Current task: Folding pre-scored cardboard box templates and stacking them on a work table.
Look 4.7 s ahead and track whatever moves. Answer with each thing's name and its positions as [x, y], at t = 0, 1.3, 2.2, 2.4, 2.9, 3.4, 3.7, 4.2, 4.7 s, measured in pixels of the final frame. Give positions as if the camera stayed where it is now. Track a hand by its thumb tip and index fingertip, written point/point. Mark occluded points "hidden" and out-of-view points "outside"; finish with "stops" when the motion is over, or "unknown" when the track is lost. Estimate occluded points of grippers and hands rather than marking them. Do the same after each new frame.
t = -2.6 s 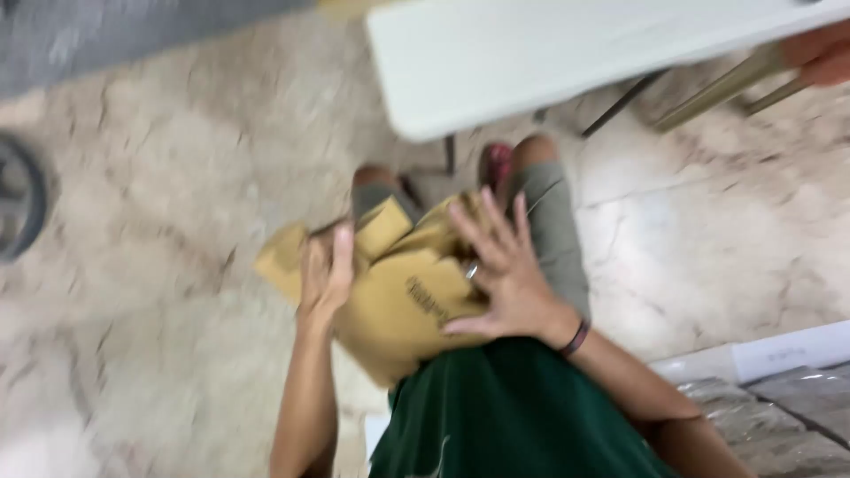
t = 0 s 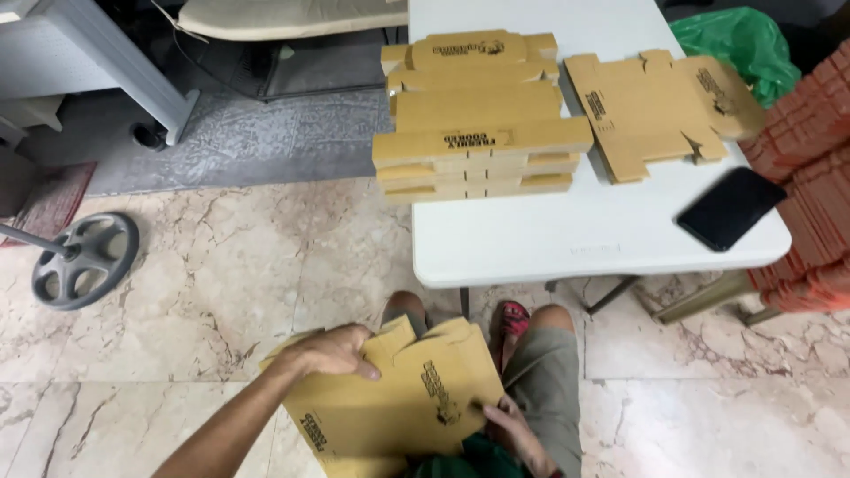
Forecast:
bundle of brown cardboard box templates: [379, 398] [475, 184] [475, 88] [472, 108] stops
left hand: [376, 380]/[378, 368] [424, 247]/[416, 231] [401, 101]/[399, 89] [414, 126]/[385, 115] [388, 178]/[388, 144] [382, 176]/[370, 157] [376, 178]/[376, 140] [376, 182]/[344, 143] [645, 222]/[616, 168]
right hand: [485, 408]/[478, 386] [537, 217]/[560, 183] [556, 60]/[566, 74] [543, 83]/[554, 91] [564, 164]/[571, 116] [581, 163]/[585, 141] [577, 162]/[585, 144] [675, 138]/[686, 106] [768, 116]/[792, 143]

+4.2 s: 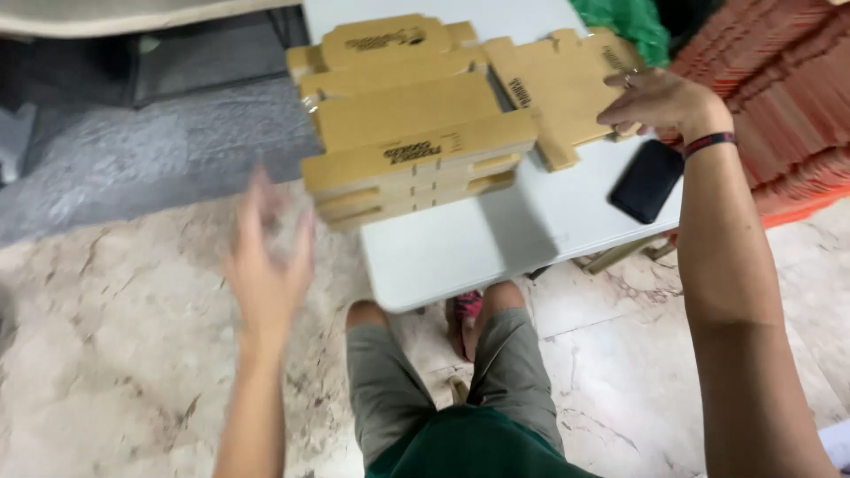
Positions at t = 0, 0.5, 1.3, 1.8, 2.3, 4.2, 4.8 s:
bundle of brown cardboard box templates: [568, 86] [585, 78] [601, 61] [639, 36] [781, 116] [643, 195] [705, 167]
left hand: [326, 222]/[280, 187] [584, 202]/[551, 155] [589, 161]/[552, 130] [596, 146]/[557, 125] [655, 114]/[701, 8] [623, 138]/[686, 110] [621, 157]/[681, 79]
right hand: [602, 123]/[604, 89] [663, 86]/[683, 108] [628, 81]/[658, 71] [658, 34]/[657, 38] [767, 108]/[783, 93] unknown

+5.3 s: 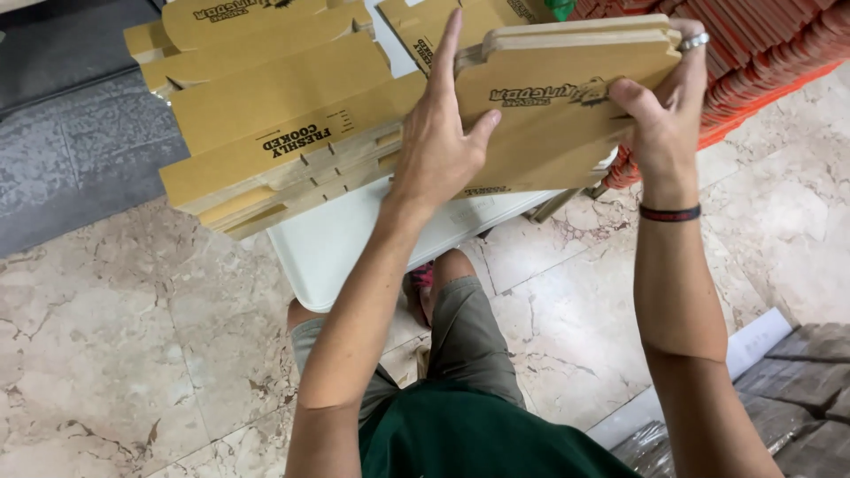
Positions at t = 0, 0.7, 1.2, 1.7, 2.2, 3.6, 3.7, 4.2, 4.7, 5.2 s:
bundle of brown cardboard box templates: [547, 126] [538, 133] [366, 248] [330, 342] [332, 431] [332, 456] [332, 456] [343, 470] outside [342, 470]
left hand: [498, 109]/[448, 7] [497, 118]/[477, 64] [92, 447]/[40, 379] [300, 379]/[302, 426] [274, 447]/[262, 438] [279, 385]/[303, 390] [267, 394]/[290, 406] [228, 433]/[260, 463] [214, 474]/outside [222, 454]/outside
right hand: [624, 82]/[662, 36] [552, 109]/[573, 59] [429, 225]/[456, 166] [379, 333]/[423, 354] [349, 354]/[355, 333] [319, 442]/[366, 410] [315, 449]/[354, 412] [444, 463]/[403, 429] [419, 466]/[394, 456] [410, 448]/[381, 436]

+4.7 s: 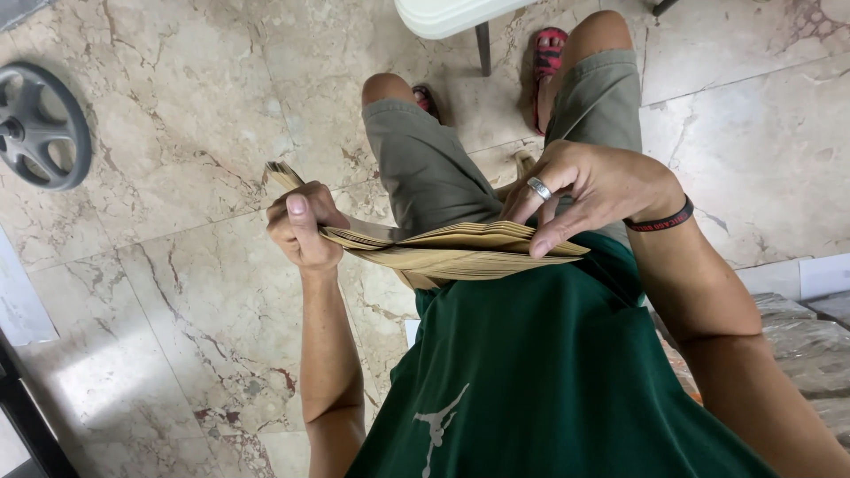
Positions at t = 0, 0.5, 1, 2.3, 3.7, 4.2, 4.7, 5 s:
bundle of brown cardboard box templates: [432, 250] [433, 233] [431, 236] [430, 239] [425, 233] stops
left hand: [294, 201]/[340, 238] [303, 184]/[339, 227] [301, 192]/[323, 236] [307, 195]/[325, 238] [312, 188]/[324, 232] stops
right hand: [531, 253]/[501, 234] [527, 229]/[492, 205] [527, 253]/[485, 201] [524, 257]/[479, 209] [519, 256]/[476, 204] [500, 219]/[467, 176] [500, 265]/[468, 194] [503, 254]/[469, 191]

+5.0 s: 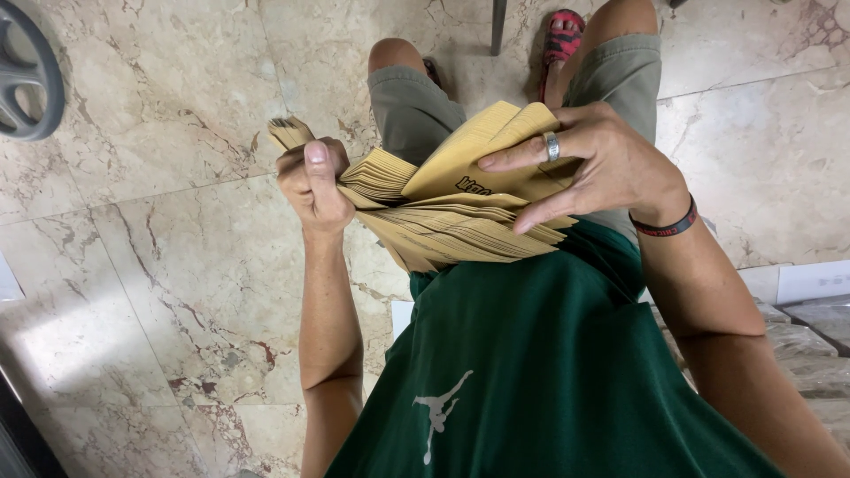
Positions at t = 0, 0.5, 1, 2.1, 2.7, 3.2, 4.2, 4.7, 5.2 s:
right hand: [516, 237]/[487, 167] [517, 227]/[490, 167] [508, 184]/[506, 169] [502, 230]/[474, 164] [498, 168]/[458, 164] [494, 239]/[464, 168] [527, 185]/[457, 179] [489, 251]/[460, 176] [492, 246]/[462, 177]

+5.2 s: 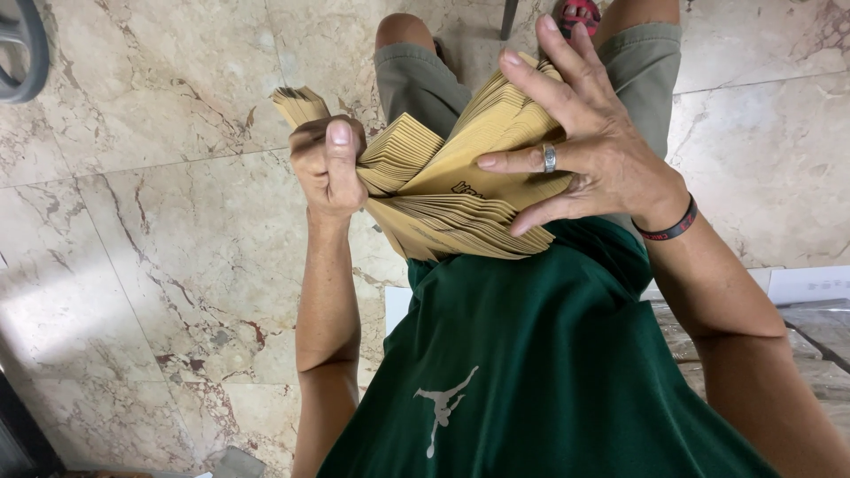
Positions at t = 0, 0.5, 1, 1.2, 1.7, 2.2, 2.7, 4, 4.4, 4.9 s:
left hand: [341, 125]/[333, 176] [343, 124]/[335, 173] [344, 124]/[337, 174] [345, 123]/[336, 175] [345, 124]/[338, 174] [347, 122]/[342, 175] [352, 121]/[346, 174] [357, 119]/[350, 173] [358, 120]/[348, 172] [365, 119]/[360, 170]
right hand: [504, 234]/[479, 161] [502, 224]/[480, 156] [500, 256]/[467, 163] [493, 245]/[469, 161] [489, 215]/[469, 162] [491, 186]/[457, 170] [483, 253]/[460, 168] [476, 249]/[452, 174] [475, 234]/[453, 176] [486, 245]/[453, 181]

